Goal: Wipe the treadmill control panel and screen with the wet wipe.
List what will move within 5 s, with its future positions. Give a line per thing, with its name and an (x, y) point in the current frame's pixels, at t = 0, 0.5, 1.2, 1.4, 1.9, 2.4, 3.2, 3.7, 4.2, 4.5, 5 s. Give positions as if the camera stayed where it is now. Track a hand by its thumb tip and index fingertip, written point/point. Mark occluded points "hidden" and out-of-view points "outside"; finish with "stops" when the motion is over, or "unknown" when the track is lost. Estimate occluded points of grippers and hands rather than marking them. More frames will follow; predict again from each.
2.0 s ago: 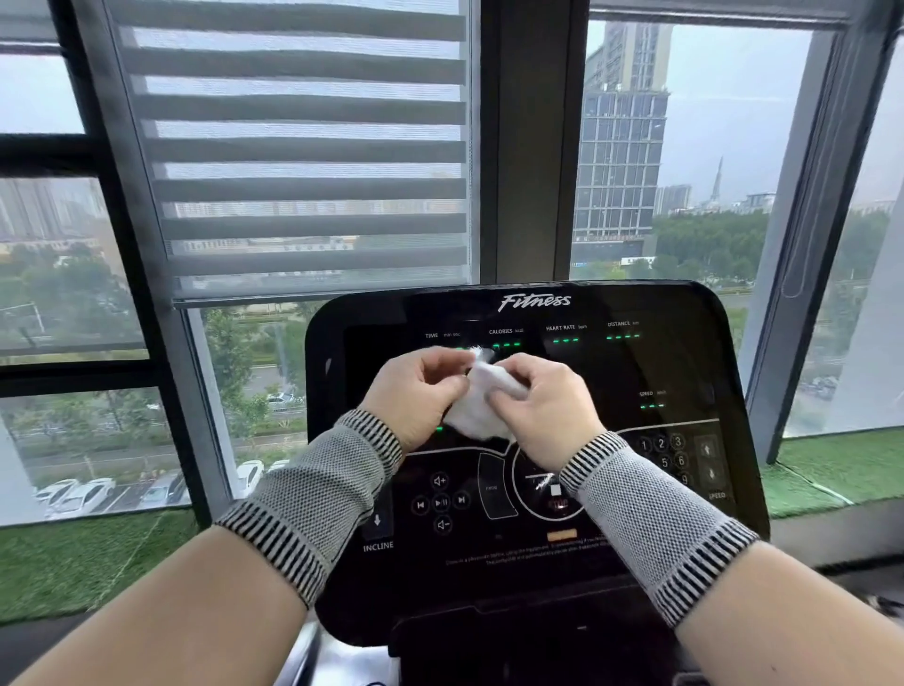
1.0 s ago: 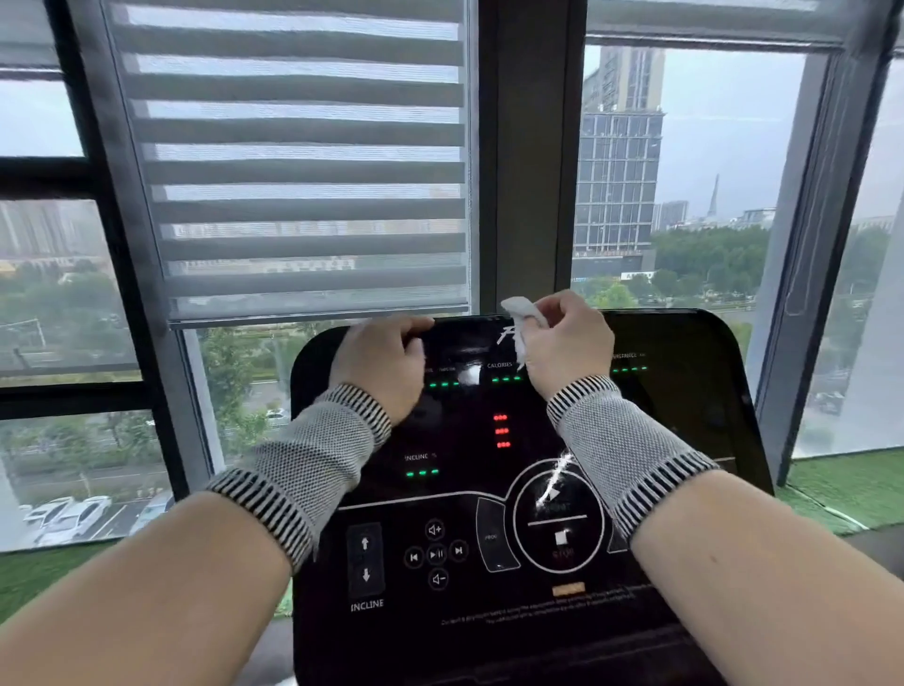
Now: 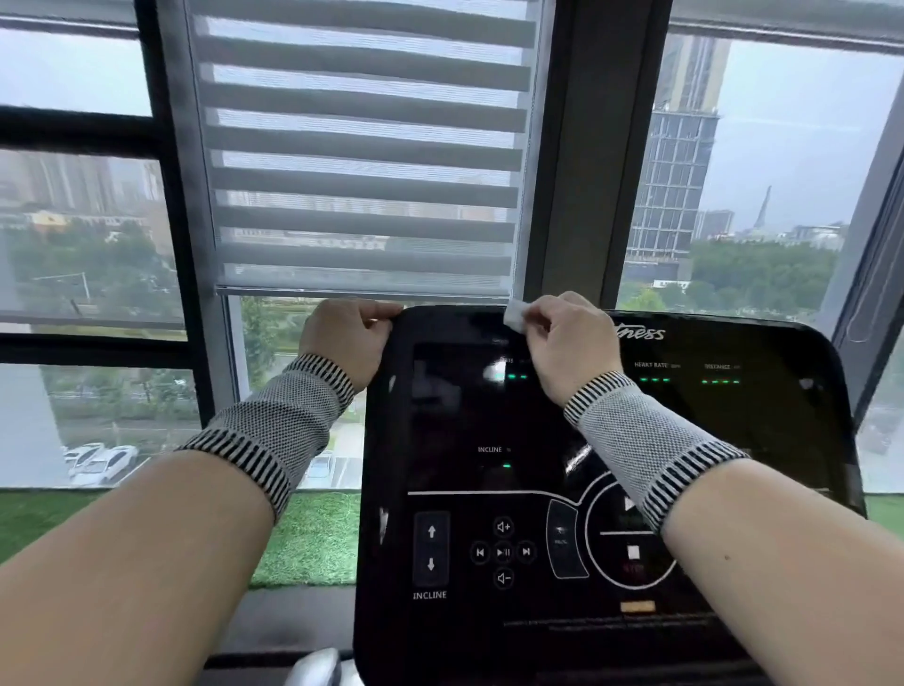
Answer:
white wet wipe: (517, 315) (463, 310) (459, 309) (504, 313) (468, 309) (421, 306) (380, 329) (435, 302) (369, 354) (381, 327) (470, 304)
left hand: (388, 318)/(402, 308) (389, 318)/(402, 307) (386, 319)/(398, 309) (384, 323)/(398, 310) (383, 323)/(398, 311) (381, 323)/(395, 314) (332, 342)/(347, 318) (349, 338)/(367, 313) (332, 370)/(353, 325) (330, 355)/(355, 317) (395, 320)/(427, 288)
right hand: (528, 312)/(524, 309) (482, 303)/(477, 301) (477, 305)/(474, 302) (517, 314)/(512, 311) (483, 305)/(478, 302) (446, 291)/(434, 288) (380, 310)/(370, 310) (449, 290)/(437, 289) (375, 346)/(358, 346) (394, 312)/(372, 310) (494, 305)/(471, 297)

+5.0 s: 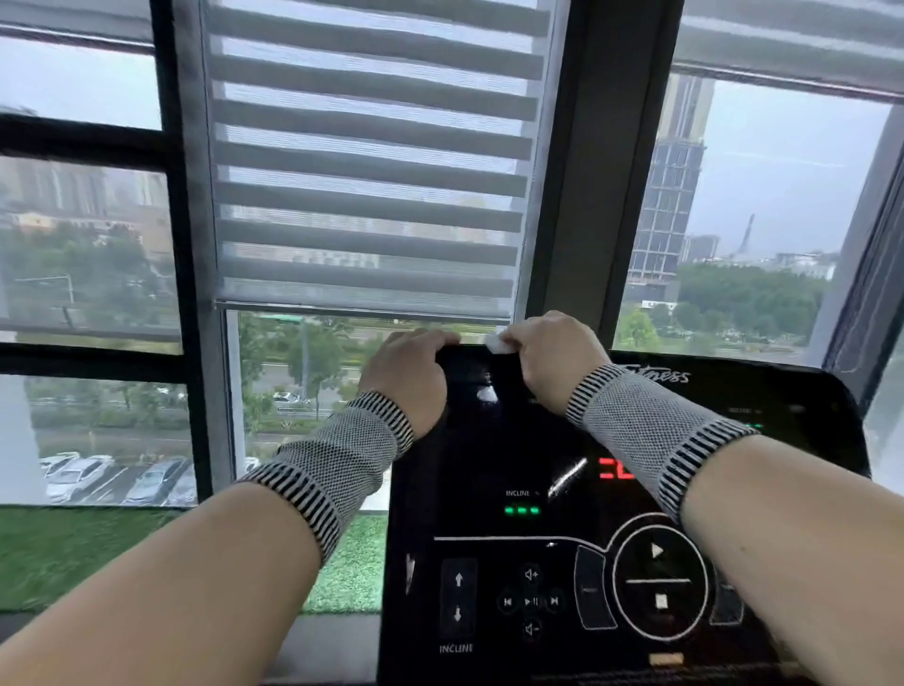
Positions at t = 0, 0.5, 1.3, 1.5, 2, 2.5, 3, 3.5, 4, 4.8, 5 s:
white wet wipe: (499, 342) (556, 344) (796, 362) (828, 376) (813, 343) (490, 330) (405, 393) (403, 375) (409, 381) (411, 416) (405, 441)
left hand: (426, 358)/(457, 325) (511, 354)/(530, 341) (781, 356)/(792, 357) (817, 359)/(824, 362) (741, 334)/(756, 318) (404, 350)/(435, 323) (358, 407)/(392, 386) (353, 407)/(371, 366) (401, 380)/(397, 388) (388, 433)/(394, 414) (385, 457)/(388, 440)
right hand: (524, 344)/(499, 335) (589, 356)/(555, 328) (829, 368)/(792, 368) (848, 384)/(820, 377) (826, 329)/(800, 334) (510, 326)/(490, 322) (425, 386)/(404, 378) (409, 363)/(389, 357) (421, 349)/(423, 334) (457, 373)/(425, 338) (459, 391)/(434, 365)

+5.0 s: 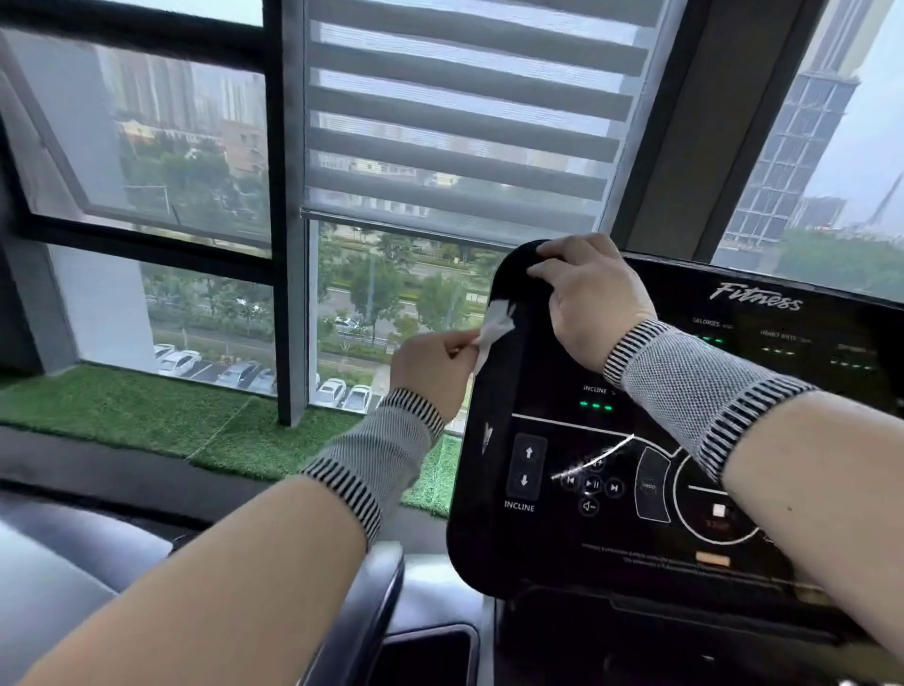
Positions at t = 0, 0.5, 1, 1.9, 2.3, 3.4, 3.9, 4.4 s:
white wet wipe: (493, 327) (483, 342) (468, 420) (460, 571) (469, 558) (448, 555) (452, 541) (456, 513)
left hand: (475, 337)/(476, 325) (469, 362)/(468, 349) (461, 434)/(455, 422) (453, 553)/(459, 595) (468, 570)/(458, 578) (420, 529)/(451, 507) (423, 521)/(454, 505) (439, 506)/(455, 497)
right hand: (555, 283)/(531, 258) (554, 345)/(535, 339) (551, 390)/(530, 384) (476, 580)/(470, 548) (512, 573)/(499, 563) (458, 545)/(469, 541) (447, 537)/(462, 528) (463, 509)/(470, 505)

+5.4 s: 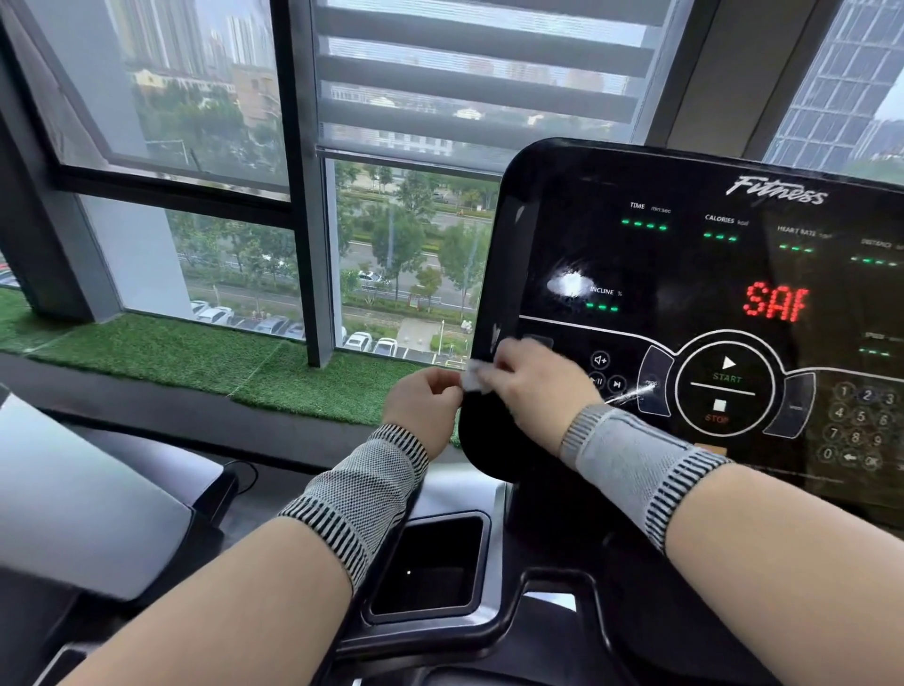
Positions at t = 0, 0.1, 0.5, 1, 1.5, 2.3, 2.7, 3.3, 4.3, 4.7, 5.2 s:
white wet wipe: (475, 376) (480, 357) (468, 396) (472, 358) (481, 332) (477, 349) (487, 301) (485, 288) (491, 263) (501, 213) (497, 248)
left hand: (459, 390)/(473, 383) (457, 387)/(473, 380) (452, 384)/(474, 372) (454, 375)/(472, 364) (448, 358)/(470, 345) (455, 348)/(472, 332) (462, 338)/(474, 325) (467, 308)/(477, 297) (481, 260)/(487, 250) (476, 261)/(488, 249) (467, 268)/(475, 252)
right hand: (482, 382)/(486, 369) (483, 363)/(489, 357) (486, 406)/(489, 406) (480, 364)/(482, 354) (498, 348)/(494, 338) (494, 346)/(488, 340) (507, 313)/(502, 296) (512, 304)/(497, 283) (521, 289)/(504, 272) (521, 215)/(495, 204) (522, 246)/(501, 241)

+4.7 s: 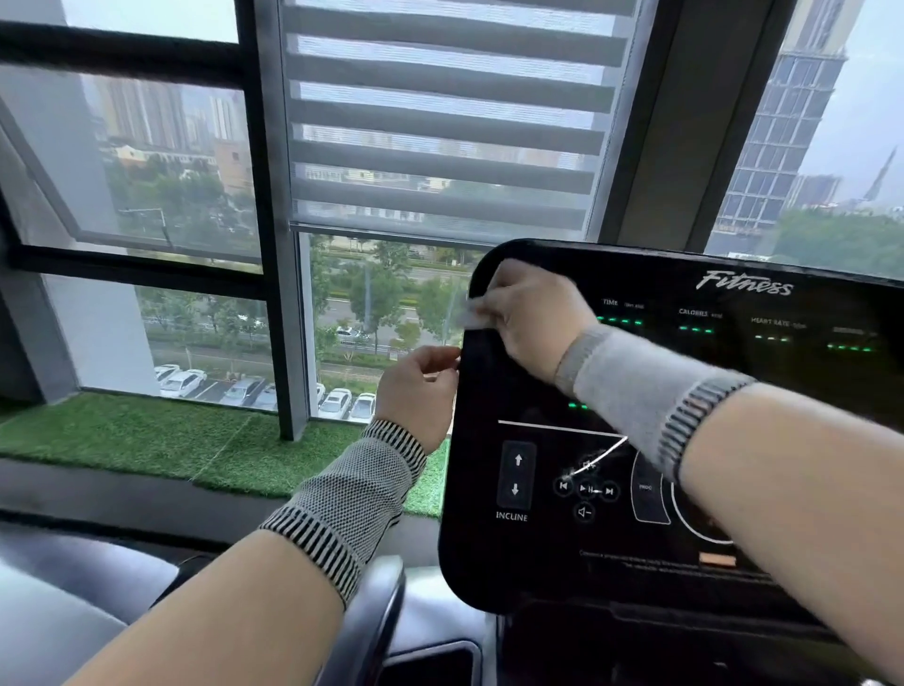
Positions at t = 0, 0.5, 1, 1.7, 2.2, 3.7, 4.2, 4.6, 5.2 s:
white wet wipe: (472, 314) (470, 349) (496, 380) (492, 321) (494, 369) (460, 423) (477, 352) (469, 384) (455, 488)
left hand: (448, 365)/(460, 350) (439, 372)/(447, 354) (482, 371)/(485, 372) (471, 366)/(469, 307) (461, 369)/(468, 321) (437, 411)/(453, 385) (431, 422)/(446, 395) (414, 477)/(438, 441) (407, 549)/(431, 513)
right hand: (493, 316)/(465, 305) (496, 347)/(474, 341) (505, 369)/(509, 366) (490, 310)/(499, 309) (486, 350)/(489, 349) (464, 417)/(465, 417) (485, 366)/(478, 366) (471, 389)/(479, 394) (463, 503)/(464, 501)

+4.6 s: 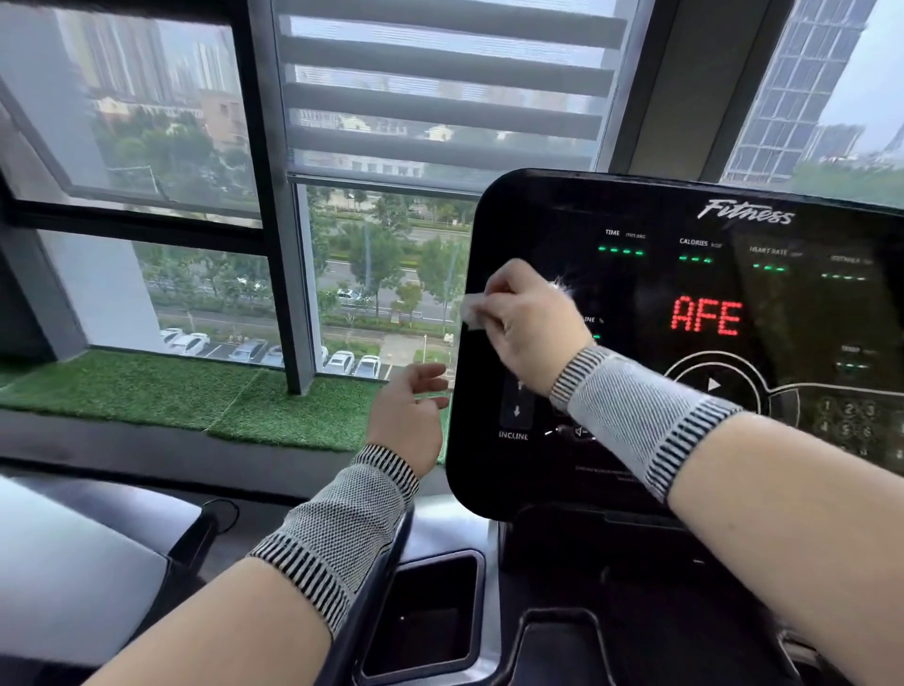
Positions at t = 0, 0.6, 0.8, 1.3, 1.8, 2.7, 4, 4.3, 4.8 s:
white wet wipe: (473, 311) (461, 410) (453, 474) (487, 505) (622, 472) (629, 378) (899, 275) (901, 321) (561, 268)
left hand: (422, 401)/(443, 368) (417, 465)/(438, 434) (416, 470)/(438, 439) (482, 461)/(484, 473) (590, 424)/(595, 432) (597, 356)/(615, 353) (769, 330)/(792, 305) (782, 352)/(800, 321) (508, 338)/(519, 300)
right hand: (475, 316)/(483, 321) (467, 423)/(468, 422) (456, 474)/(458, 472) (498, 486)/(499, 490) (643, 454)/(668, 468) (640, 351)/(648, 354) (901, 292)/(889, 273) outside/(890, 319) (568, 270)/(562, 262)

